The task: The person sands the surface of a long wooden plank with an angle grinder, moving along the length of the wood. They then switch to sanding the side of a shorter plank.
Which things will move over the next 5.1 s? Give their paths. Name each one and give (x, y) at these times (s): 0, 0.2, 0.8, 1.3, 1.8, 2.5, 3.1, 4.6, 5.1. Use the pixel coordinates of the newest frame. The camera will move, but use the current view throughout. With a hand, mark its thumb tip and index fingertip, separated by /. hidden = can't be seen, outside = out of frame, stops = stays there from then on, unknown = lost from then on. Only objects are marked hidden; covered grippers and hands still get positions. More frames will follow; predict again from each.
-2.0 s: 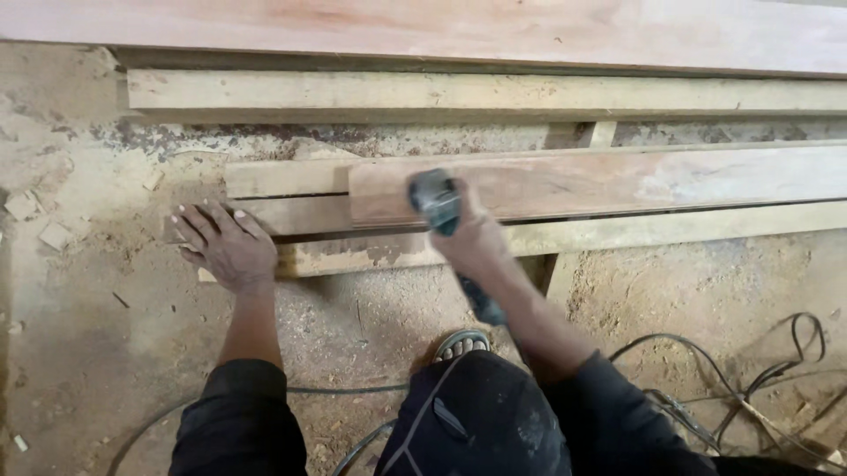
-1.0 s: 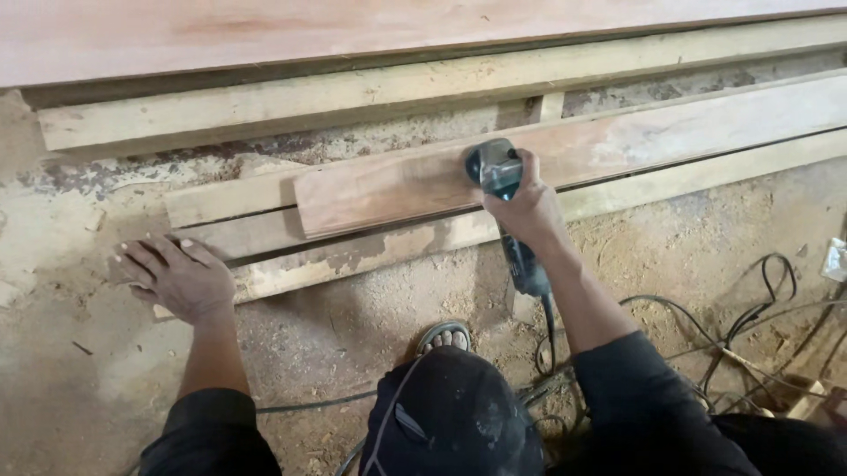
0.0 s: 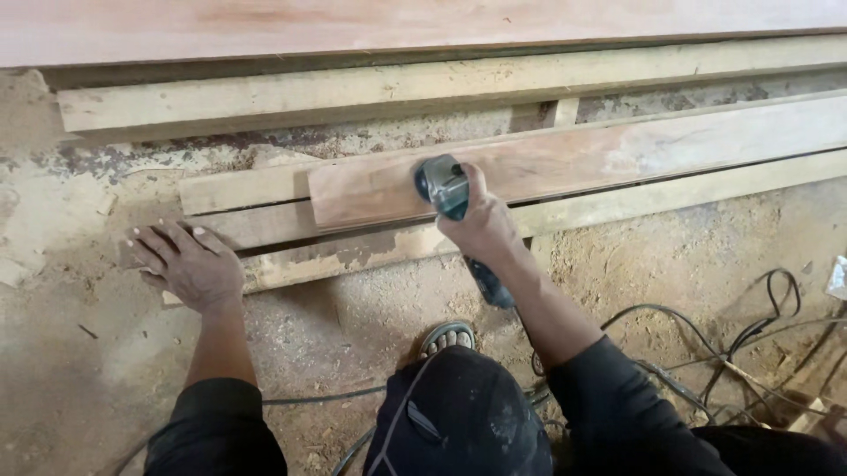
teal corded angle grinder: (453, 205) (471, 199) (442, 196) (420, 215) (445, 192) (531, 175) (545, 199) (450, 240) (532, 224)
right hand: (445, 215)/(464, 165) (464, 211)/(480, 162) (434, 205)/(447, 159) (417, 230)/(422, 175) (442, 204)/(455, 154) (525, 185)/(545, 142) (540, 205)/(554, 169) (450, 258)/(453, 199) (520, 236)/(542, 189)

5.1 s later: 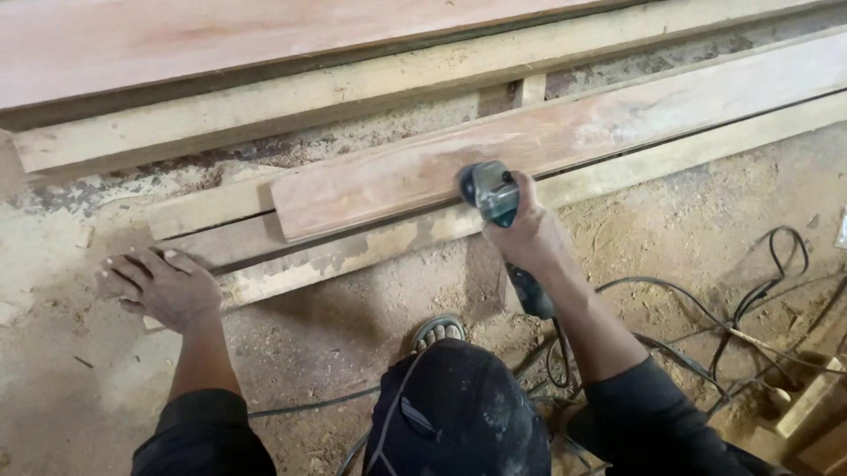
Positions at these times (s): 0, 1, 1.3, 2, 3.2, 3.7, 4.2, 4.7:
teal corded angle grinder: (502, 212) (412, 236) (352, 241) (355, 238) (474, 187) (407, 189) (387, 200) (392, 208)
right hand: (489, 225)/(508, 173) (409, 251)/(414, 194) (351, 267)/(350, 200) (355, 265)/(353, 199) (459, 201)/(475, 155) (404, 203)/(414, 151) (382, 214)/(388, 161) (377, 227)/(388, 169)

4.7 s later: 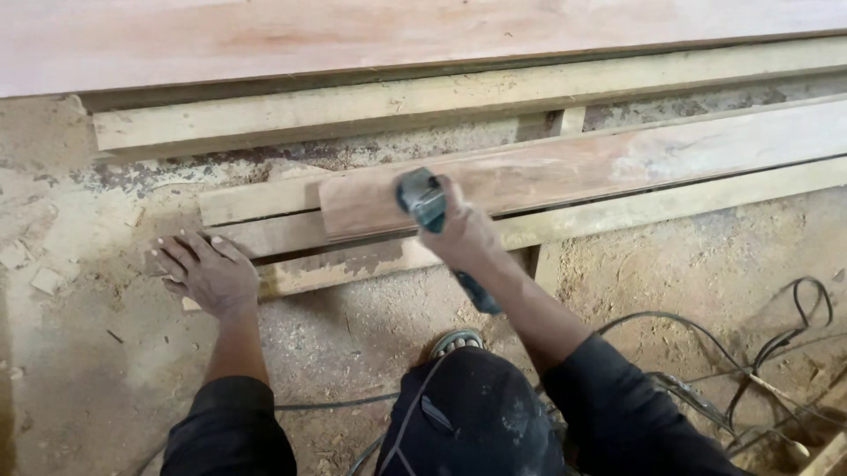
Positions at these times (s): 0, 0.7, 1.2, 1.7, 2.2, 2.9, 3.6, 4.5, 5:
teal corded angle grinder: (431, 217) (576, 177) (499, 209) (619, 179) (515, 190) (563, 180) (631, 159) (549, 177) (640, 164)
right hand: (416, 233)/(432, 180) (567, 193)/(589, 151) (498, 221)/(512, 171) (604, 196)/(631, 155) (519, 200)/(525, 158) (555, 192)/(577, 152) (617, 174)/(646, 138) (541, 189)/(560, 146) (618, 172)/(650, 144)

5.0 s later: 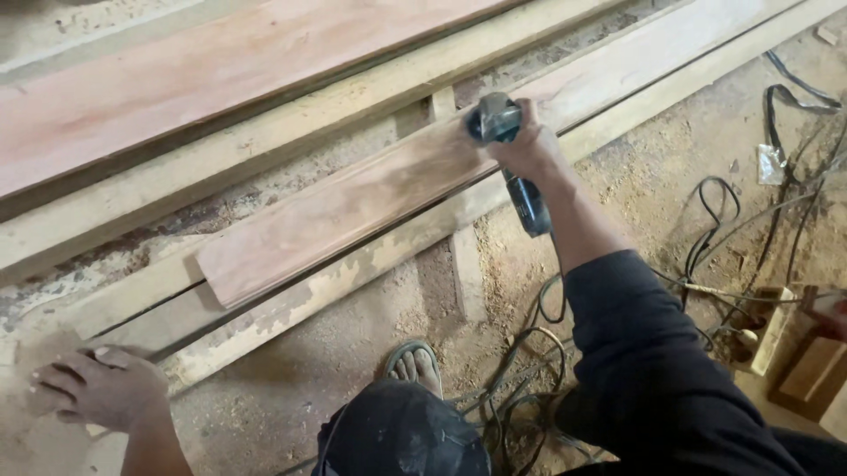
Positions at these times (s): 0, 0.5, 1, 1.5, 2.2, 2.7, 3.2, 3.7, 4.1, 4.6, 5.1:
teal corded angle grinder: (504, 134) (338, 227) (420, 178) (469, 147) (477, 163) (372, 207) (488, 137) (321, 237) (406, 178) (542, 124) (438, 201)
right hand: (486, 148)/(508, 110) (348, 240)/(341, 180) (415, 191)/(420, 142) (458, 162)/(476, 112) (468, 175)/(479, 130) (375, 214)/(373, 165) (470, 150)/(492, 112) (337, 252)/(323, 194) (399, 191)/(409, 143) (535, 143)/(548, 99) (447, 217)/(439, 162)

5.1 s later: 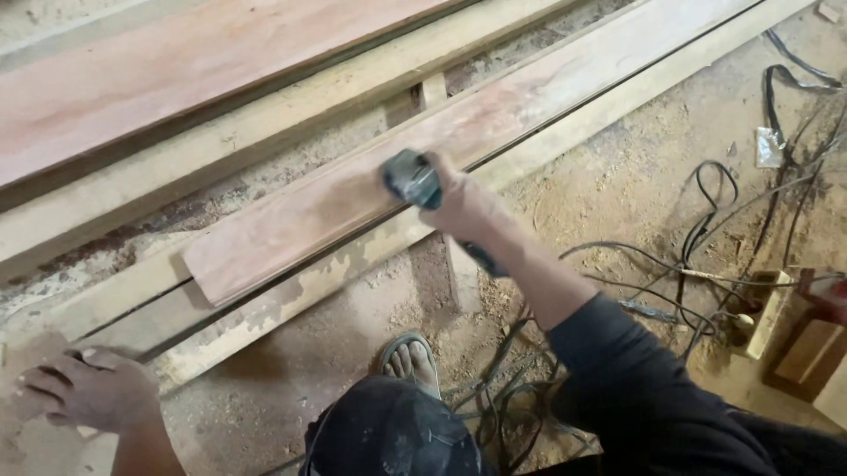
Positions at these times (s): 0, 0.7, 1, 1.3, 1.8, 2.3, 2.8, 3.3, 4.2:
teal corded angle grinder: (425, 194) (443, 180) (475, 174) (438, 181) (425, 176) (422, 174) (423, 176) (393, 213) (360, 241)
right hand: (434, 212)/(425, 155) (449, 199)/(447, 146) (470, 190)/(478, 140) (443, 198)/(440, 146) (426, 191)/(430, 141) (420, 188)/(427, 138) (422, 190)/(431, 143) (404, 232)/(392, 181) (372, 253)/(363, 198)

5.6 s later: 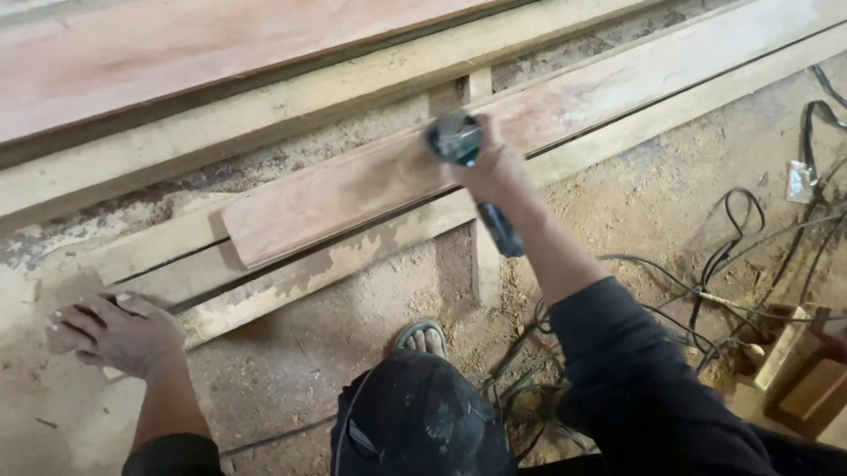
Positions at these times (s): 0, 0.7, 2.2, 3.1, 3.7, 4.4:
teal corded angle grinder: (463, 155) (402, 208) (410, 213) (373, 214) (453, 166) (322, 252)
right hand: (460, 164)/(470, 128) (408, 219)/(402, 165) (414, 230)/(419, 174) (379, 214)/(374, 178) (445, 179)/(460, 135) (334, 265)/(327, 206)

